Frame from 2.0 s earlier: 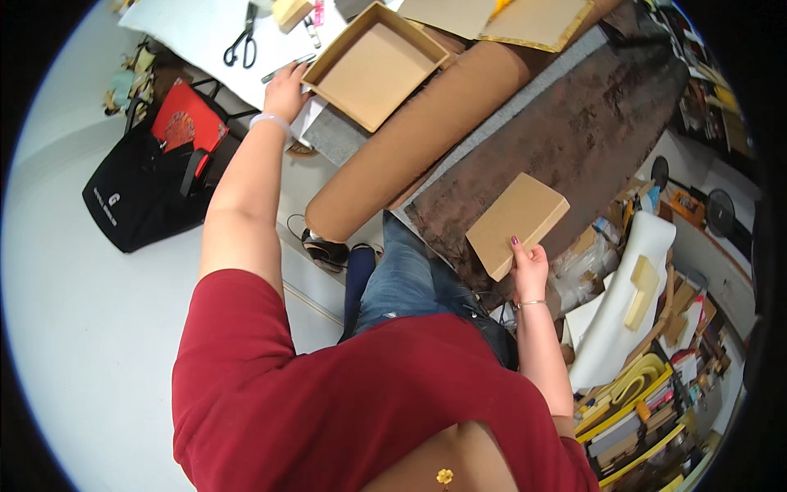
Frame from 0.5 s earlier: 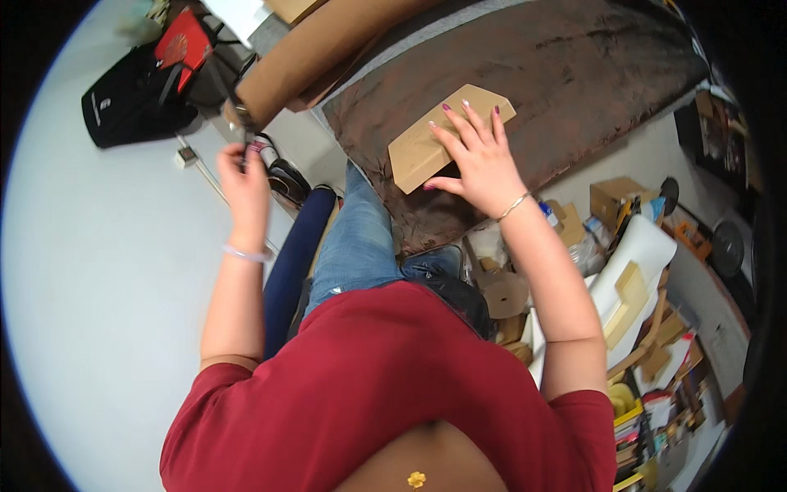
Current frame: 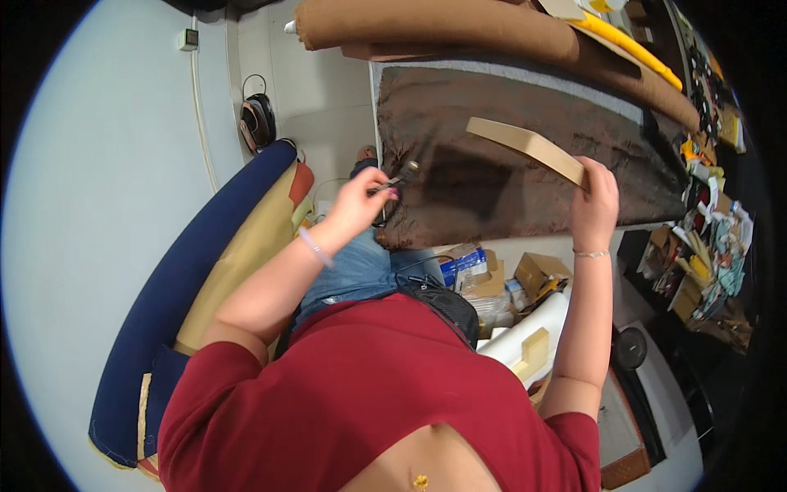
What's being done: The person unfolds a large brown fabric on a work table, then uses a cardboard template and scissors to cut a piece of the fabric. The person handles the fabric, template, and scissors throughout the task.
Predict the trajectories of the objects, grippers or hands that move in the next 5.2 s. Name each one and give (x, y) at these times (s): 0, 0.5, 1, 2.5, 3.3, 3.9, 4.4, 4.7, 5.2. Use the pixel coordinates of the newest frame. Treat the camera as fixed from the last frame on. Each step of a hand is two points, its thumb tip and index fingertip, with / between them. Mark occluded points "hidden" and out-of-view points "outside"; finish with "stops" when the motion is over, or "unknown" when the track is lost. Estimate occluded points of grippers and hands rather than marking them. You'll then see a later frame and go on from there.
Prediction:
shallow cardboard box template: (526, 148) (472, 105) (474, 108) (448, 98) (451, 93) (444, 87) (446, 87) (445, 87) (442, 77)
black tailor scissors: (401, 177) (457, 186) stops
dark brown patterned fabric: (516, 172) (516, 172) (501, 177) (500, 178) (498, 177) (506, 183) (506, 191) (506, 191) (509, 169)
left hand: (391, 192)/(388, 187) (440, 172)/(440, 163) (398, 78)/(392, 70) (395, 93)/(391, 88) (393, 85)/(385, 84) (391, 87)/(382, 86) (389, 89)/(379, 88) (388, 90)/(379, 88) (373, 43)/(378, 46)
right hand: (581, 181)/(576, 161) (528, 117)/(514, 99) (526, 116)/(511, 98) (508, 99)/(488, 83) (512, 93)/(491, 75) (503, 87)/(483, 69) (501, 91)/(482, 70) (499, 91)/(481, 72) (489, 76)/(477, 63)

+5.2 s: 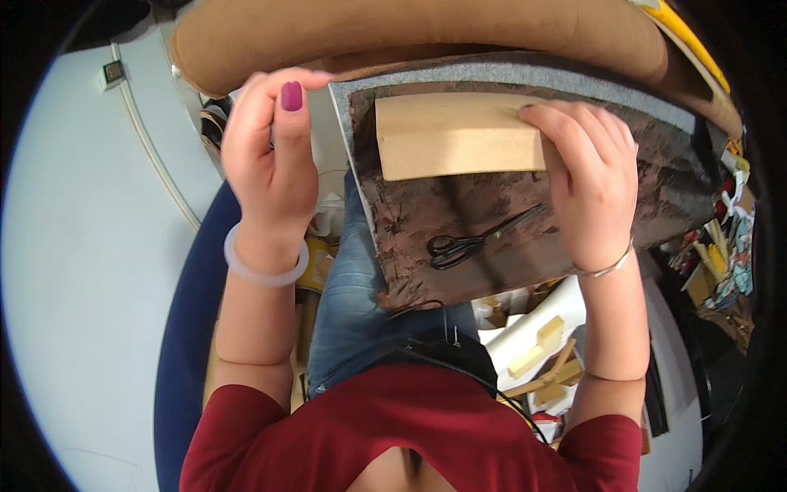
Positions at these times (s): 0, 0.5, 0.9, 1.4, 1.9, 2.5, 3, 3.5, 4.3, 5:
shallow cardboard box template: (465, 135) (547, 132) (542, 137) (539, 150) (556, 135) (464, 151) (457, 136) (455, 137) (453, 140) (447, 141)
black tailor scissors: (477, 241) (477, 241) (482, 236) (463, 228) (429, 242) (266, 169) (279, 157) (267, 167) (305, 206) (304, 177)
left hand: (316, 87)/(330, 82) (510, 154)/(547, 77) (489, 154)/(529, 123) (478, 180)/(525, 153) (494, 152)/(549, 128) (528, 154)/(575, 143) (537, 146)/(581, 136) (531, 151)/(578, 145) stops
right hand: (551, 137)/(534, 113) (558, 130)/(576, 93) (485, 231)/(492, 232) (425, 235)/(444, 242) (388, 251)/(395, 241) (221, 189)/(223, 195) (242, 163)/(237, 169) (224, 175)/(226, 179) (266, 200)/(262, 207) (275, 172)/(270, 178)

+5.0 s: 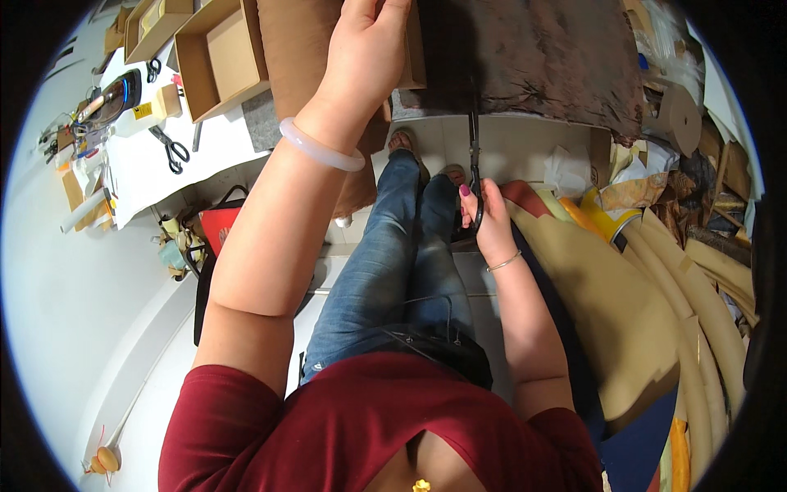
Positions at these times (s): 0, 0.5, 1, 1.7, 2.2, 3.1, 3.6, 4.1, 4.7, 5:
black tailor scissors: (475, 166) (474, 159) (469, 159) (466, 157) (465, 161) (457, 165) (458, 165) (461, 165) stops
right hand: (459, 188)/(467, 195) (458, 183)/(464, 190) (454, 182)/(459, 186) (449, 185)/(456, 190) (448, 184)/(455, 191) (442, 188)/(451, 196) (442, 187)/(453, 196) (443, 187)/(455, 197) (443, 184)/(453, 192) (444, 177)/(453, 185)

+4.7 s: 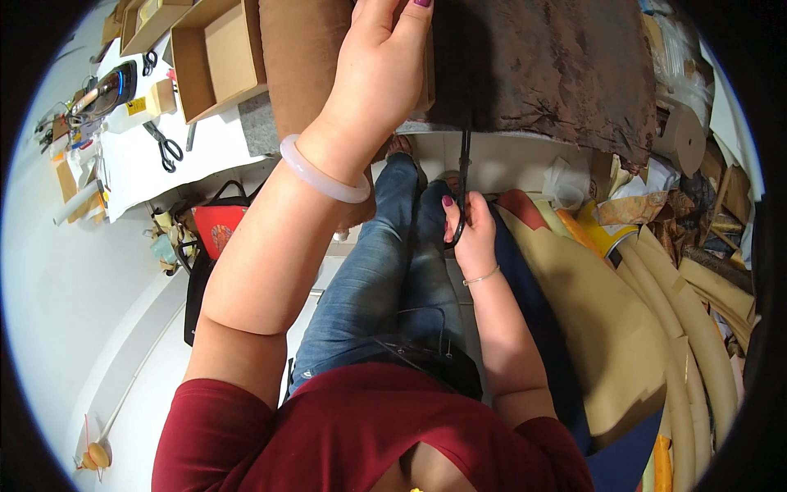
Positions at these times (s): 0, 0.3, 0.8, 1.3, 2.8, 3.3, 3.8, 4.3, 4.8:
shallow cardboard box template: (428, 71) (428, 72) (428, 73) hidden outside outside (401, 20) outside outside
black tailor scissors: (464, 175) (464, 173) (465, 169) (467, 159) (554, 63) (547, 79) stops
right hand: (443, 199)/(453, 207) (445, 192)/(453, 200) (445, 192)/(453, 201) (447, 181)/(458, 193) (558, 85)/(570, 61) outside outside outside unknown

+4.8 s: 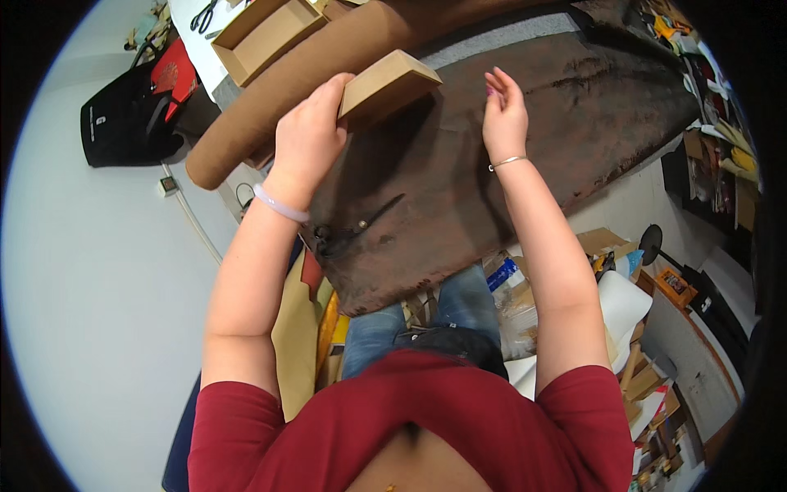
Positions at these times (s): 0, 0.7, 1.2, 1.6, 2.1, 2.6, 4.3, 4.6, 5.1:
shallow cardboard box template: (384, 90) (406, 82) (479, 74) (499, 55) (513, 48) (586, 31) (555, 53) (590, 43) (602, 33)
black tailor scissors: (353, 230) (353, 230) hidden hidden hidden hidden (376, 207) (496, 143) (500, 140)
left hand: (337, 114)/(350, 79) (371, 100)/(379, 58) (426, 98)/(436, 77) (459, 66)/(468, 52) (460, 72)/(462, 32) (563, 35)/(580, 10) (603, 15)/(598, 11) (595, 17)/(596, 12) (592, 21)/(592, 16)
right hand: (488, 90)/(491, 70) (437, 98)/(417, 59) (533, 81)/(527, 45) (557, 101)/(551, 59) (546, 77)/(541, 43) (601, 54)/(609, 38) (386, 214)/(383, 209) (496, 152)/(496, 146) (493, 155)/(514, 150)

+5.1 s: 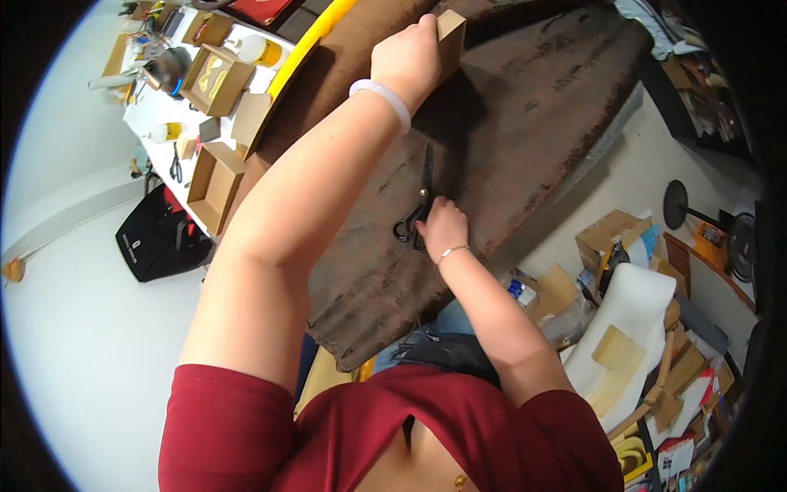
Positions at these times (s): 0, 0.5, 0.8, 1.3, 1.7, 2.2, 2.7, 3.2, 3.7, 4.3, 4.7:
shallow cardboard box template: (446, 47) (438, 51) (433, 59) (431, 64) (425, 73) (435, 75) stops
black tailor scissors: (421, 203) (467, 160) (496, 125) (495, 117) (559, 69) outside (429, 7) (429, 10) (431, 16) stops
left hand: (426, 44)/(426, 34) (419, 55)/(423, 32) (414, 62)/(416, 37) (417, 65)/(420, 41) (424, 78)/(427, 52) (435, 82)/(432, 61) (437, 76)/(437, 56) (440, 77)/(437, 55) stops
right hand: (418, 220)/(437, 207) (471, 175)/(469, 175) (488, 144)/(502, 143) (480, 141)/(497, 148) (581, 86)/(574, 96) outside outside outside outside stops

